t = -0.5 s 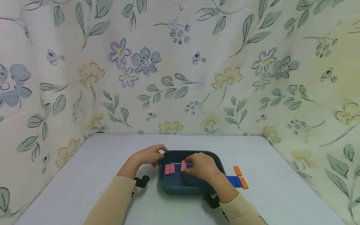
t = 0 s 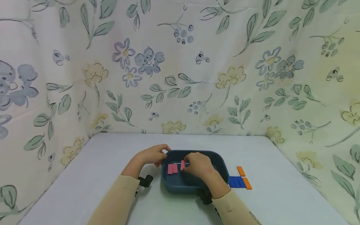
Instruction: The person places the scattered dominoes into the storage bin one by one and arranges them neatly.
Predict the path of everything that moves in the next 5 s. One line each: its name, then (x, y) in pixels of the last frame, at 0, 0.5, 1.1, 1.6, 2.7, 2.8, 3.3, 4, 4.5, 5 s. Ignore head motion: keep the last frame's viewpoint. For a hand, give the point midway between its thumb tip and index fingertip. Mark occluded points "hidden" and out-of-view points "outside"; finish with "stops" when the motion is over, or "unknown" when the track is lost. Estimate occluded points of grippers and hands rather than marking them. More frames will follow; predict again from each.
right hand: (183, 167) (182, 167) (180, 168) (181, 165) (210, 160) (214, 159) (228, 159) (241, 170) stops

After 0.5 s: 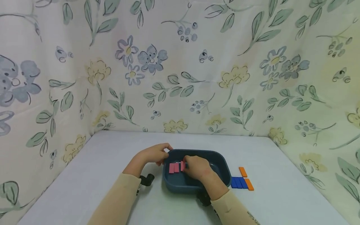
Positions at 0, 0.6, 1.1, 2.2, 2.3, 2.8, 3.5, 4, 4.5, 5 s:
orange domino: (243, 172) (243, 172) (243, 172) (243, 172) (243, 172) (243, 172) (243, 172) (244, 171) (242, 170) (240, 156)
right hand: (184, 166) (182, 168) (183, 165) (213, 160) (217, 159) (230, 160) (243, 170) (244, 173) (243, 172) (241, 158)

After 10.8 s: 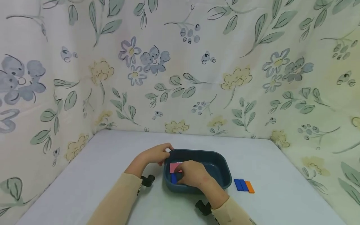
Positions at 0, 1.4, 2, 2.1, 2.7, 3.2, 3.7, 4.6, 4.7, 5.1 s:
blue domino: (238, 185) (238, 185) (238, 185) (238, 185) (238, 185) (238, 180) (236, 171) (196, 162) (193, 161) (184, 168)
right hand: (176, 180) (176, 178) (227, 166) (232, 166) (240, 185) (238, 180) (236, 173) (195, 164) (192, 163) (183, 170)

